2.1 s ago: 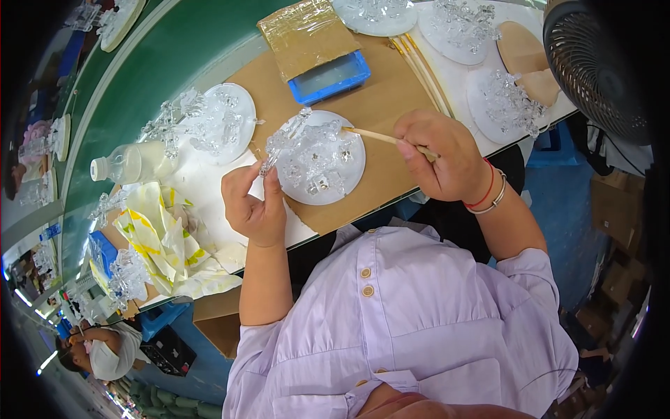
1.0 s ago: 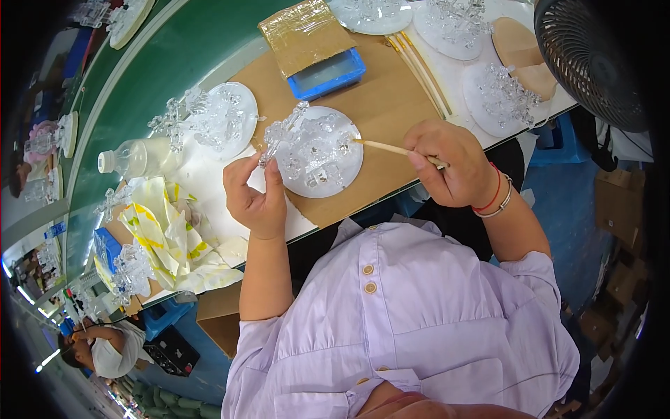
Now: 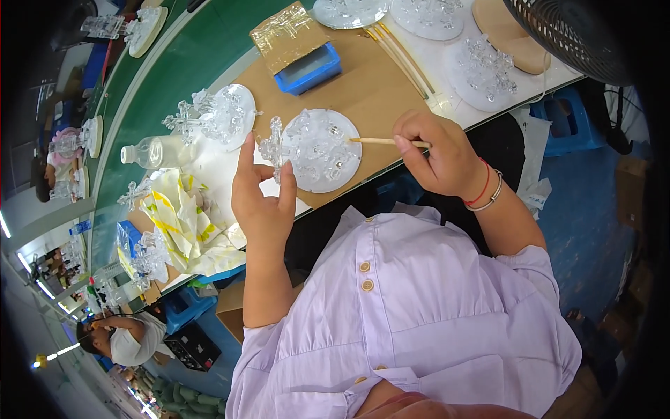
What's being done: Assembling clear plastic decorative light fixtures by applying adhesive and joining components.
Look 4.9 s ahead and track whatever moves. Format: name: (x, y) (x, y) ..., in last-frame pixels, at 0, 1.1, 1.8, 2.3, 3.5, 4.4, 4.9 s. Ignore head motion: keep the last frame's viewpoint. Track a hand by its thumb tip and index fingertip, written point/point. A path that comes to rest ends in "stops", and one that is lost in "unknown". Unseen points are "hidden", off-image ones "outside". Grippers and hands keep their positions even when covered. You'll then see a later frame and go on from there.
clear plastic ornament on round white base: (315, 150) (315, 148) (311, 143) (316, 145) (306, 146) stops
wooden-handled glue brush: (388, 141) (393, 130) (412, 106) (388, 135) (408, 82) (383, 65) (370, 125)
left hand: (286, 166)/(249, 137) (262, 166)/(253, 144) (264, 166)/(251, 147) (268, 171)/(253, 153) stops
right hand: (402, 140)/(405, 138) (401, 126)/(408, 122) (430, 104)/(436, 105) (399, 138)/(402, 132) (424, 80)/(428, 77) (407, 54)/(410, 55) (383, 117)/(387, 117)

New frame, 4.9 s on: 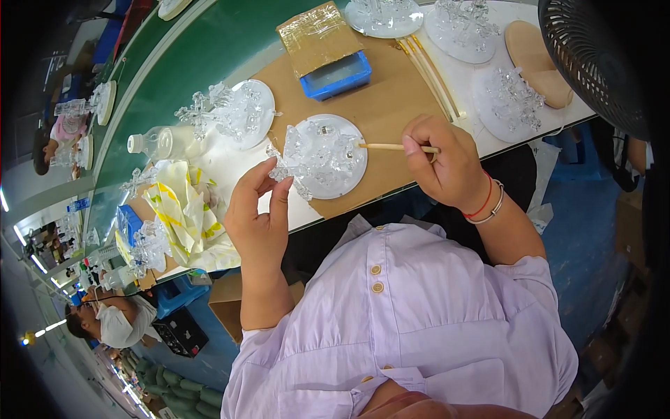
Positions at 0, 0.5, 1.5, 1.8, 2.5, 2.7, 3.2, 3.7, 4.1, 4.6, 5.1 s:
clear plastic ornament on round white base: (323, 157) (322, 158) (326, 157) (339, 152) stops
wooden-handled glue brush: (397, 147) (395, 137) (419, 153) (439, 158) (414, 166) (420, 157) (421, 144) (417, 157) (415, 177) (414, 174) (413, 164)
left hand: (289, 180)/(272, 163) (286, 179)/(273, 162) (296, 176)/(278, 162) (316, 174)/(296, 162) (321, 176)/(297, 163) (321, 177)/(298, 164) unknown
right hand: (411, 140)/(415, 142) (409, 129)/(413, 131) (433, 148)/(439, 150) (460, 158)/(465, 158) (425, 164)/(432, 166) (431, 151)/(438, 154) (428, 139)/(438, 141) (425, 156)/(433, 157) (423, 176)/(429, 177) (423, 170)/(430, 171) (422, 160)/(428, 160)

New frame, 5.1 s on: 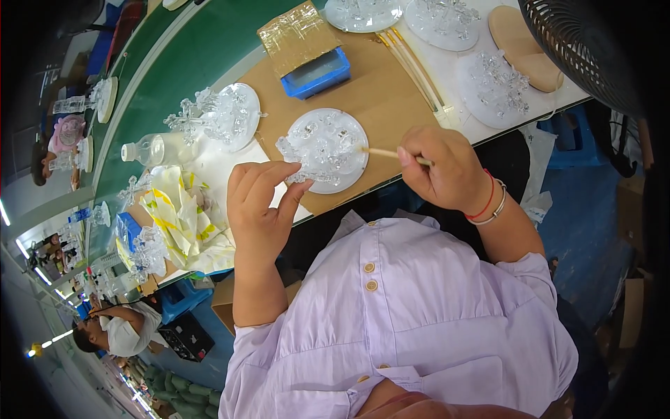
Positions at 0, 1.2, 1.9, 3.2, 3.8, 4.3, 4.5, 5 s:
clear plastic ornament on round white base: (325, 151) (306, 147) hidden (316, 146) stops
wooden-handled glue brush: (395, 155) (375, 85) (367, 116) (393, 151) (395, 159) (377, 160) (389, 154) (387, 160)
right hand: (403, 150)/(409, 150) (392, 73)/(399, 72) (379, 112)/(385, 111) (408, 156)/(408, 153) (408, 160)/(408, 157) (390, 160)/(389, 157) (404, 153)/(404, 149) (402, 162)/(401, 161)

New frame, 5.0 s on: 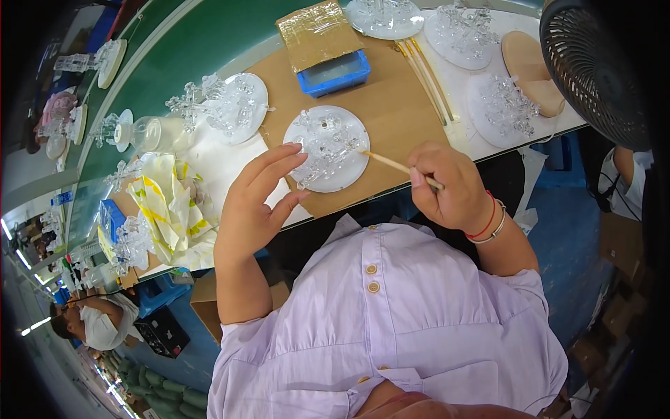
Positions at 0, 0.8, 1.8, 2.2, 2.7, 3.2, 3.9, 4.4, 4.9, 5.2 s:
clear plastic ornament on round white base: (326, 149) (322, 156) (313, 149) stops
wooden-handled glue brush: (403, 169) (385, 184) (374, 54) (415, 106) (387, 146) (389, 142) (392, 146) (386, 153) (365, 181) (362, 176)
clear plastic ornament on round white base: (118, 129) (118, 129) (118, 129) (118, 129) (118, 129) (191, 49) (215, 29) (224, 17) (148, 58) (173, 198)
left hand: (304, 195)/(303, 155) (320, 200)/(309, 168) (326, 184)/(309, 159) (325, 186)/(306, 160) (186, 77)/(165, 66) (162, 38)/(138, 32) (171, 23)/(168, 3) (183, 4)/outside unknown
right hand: (417, 171)/(418, 171) (398, 189)/(398, 186) (375, 39)/(391, 42) (447, 92)/(450, 97) (402, 133)/(409, 136) (400, 134)/(405, 136) (407, 140)/(411, 140) (400, 156)/(409, 157) (375, 179)/(381, 181) (370, 169)/(377, 170)

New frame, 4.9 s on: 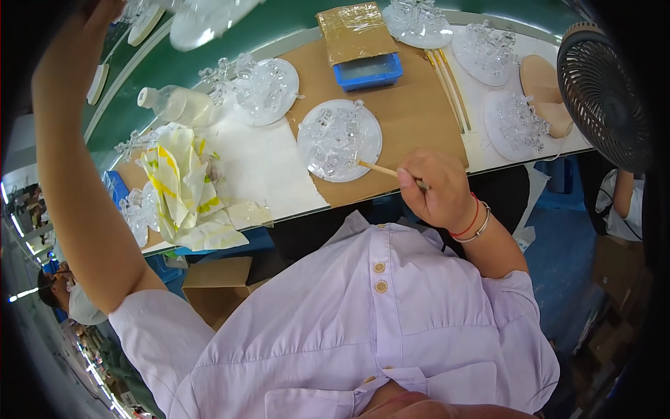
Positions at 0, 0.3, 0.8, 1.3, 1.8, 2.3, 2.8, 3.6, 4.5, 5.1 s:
clear plastic ornament on round white base: (339, 140) (339, 140) (339, 140) (339, 140) (339, 140) (342, 140) (343, 139) hidden (356, 147) (356, 147)
wooden-handled glue brush: (393, 173) (390, 168) (391, 182) (418, 150) (412, 163) (412, 166) (407, 182) (422, 192) (411, 202) (427, 163)
clear plastic ornament on round white base: (206, 17) (202, 164) (261, 176) (256, 163) stops
left hand: outside (111, 179)/(106, 171) (234, 182)/(223, 179) (250, 174)/(232, 159) (320, 182)/(316, 153) (330, 168)/(330, 154) (329, 159)/(329, 152) unknown
right hand: (402, 172)/(408, 174) (397, 162)/(405, 164) (399, 181)/(407, 183) (433, 153)/(441, 152) (421, 168)/(427, 165) (422, 168)/(426, 167) (419, 181)/(422, 179) (432, 194)/(436, 191) (423, 205)/(426, 205) (438, 161)/(441, 160)

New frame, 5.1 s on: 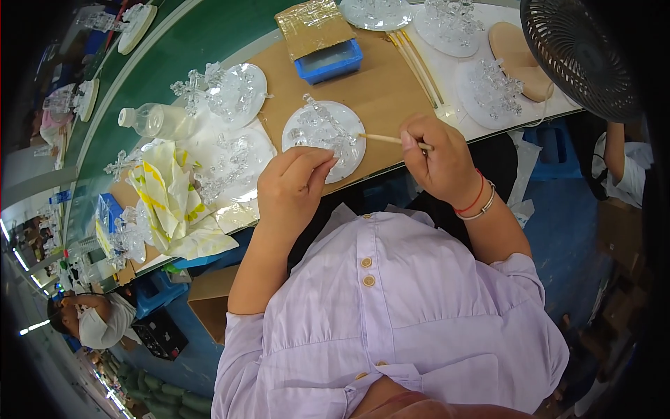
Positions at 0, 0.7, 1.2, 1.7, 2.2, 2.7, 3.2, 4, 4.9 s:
clear plastic ornament on round white base: (325, 137) (328, 137) (339, 135) outside outside outside stops
wooden-handled glue brush: (394, 140) (373, 113) (458, 115) (472, 86) (412, 64) (427, 61) (415, 28) (308, 31) (300, 37)
left hand: (331, 161)/(328, 155) (328, 165)/(326, 159) (306, 117)/(321, 95) outside outside (266, 43)/(261, 42) (329, 213)/(329, 203) (335, 199)/(338, 185) (332, 205)/(337, 190)
right hand: (405, 137)/(408, 135) (382, 112)/(386, 104) (499, 122)/(505, 122) (525, 166)/(525, 136) (429, 132)/(437, 113) (442, 137)/(446, 118) (475, 52)/(455, 34) (290, 12)/(313, 11) (385, 36)/(401, 21)

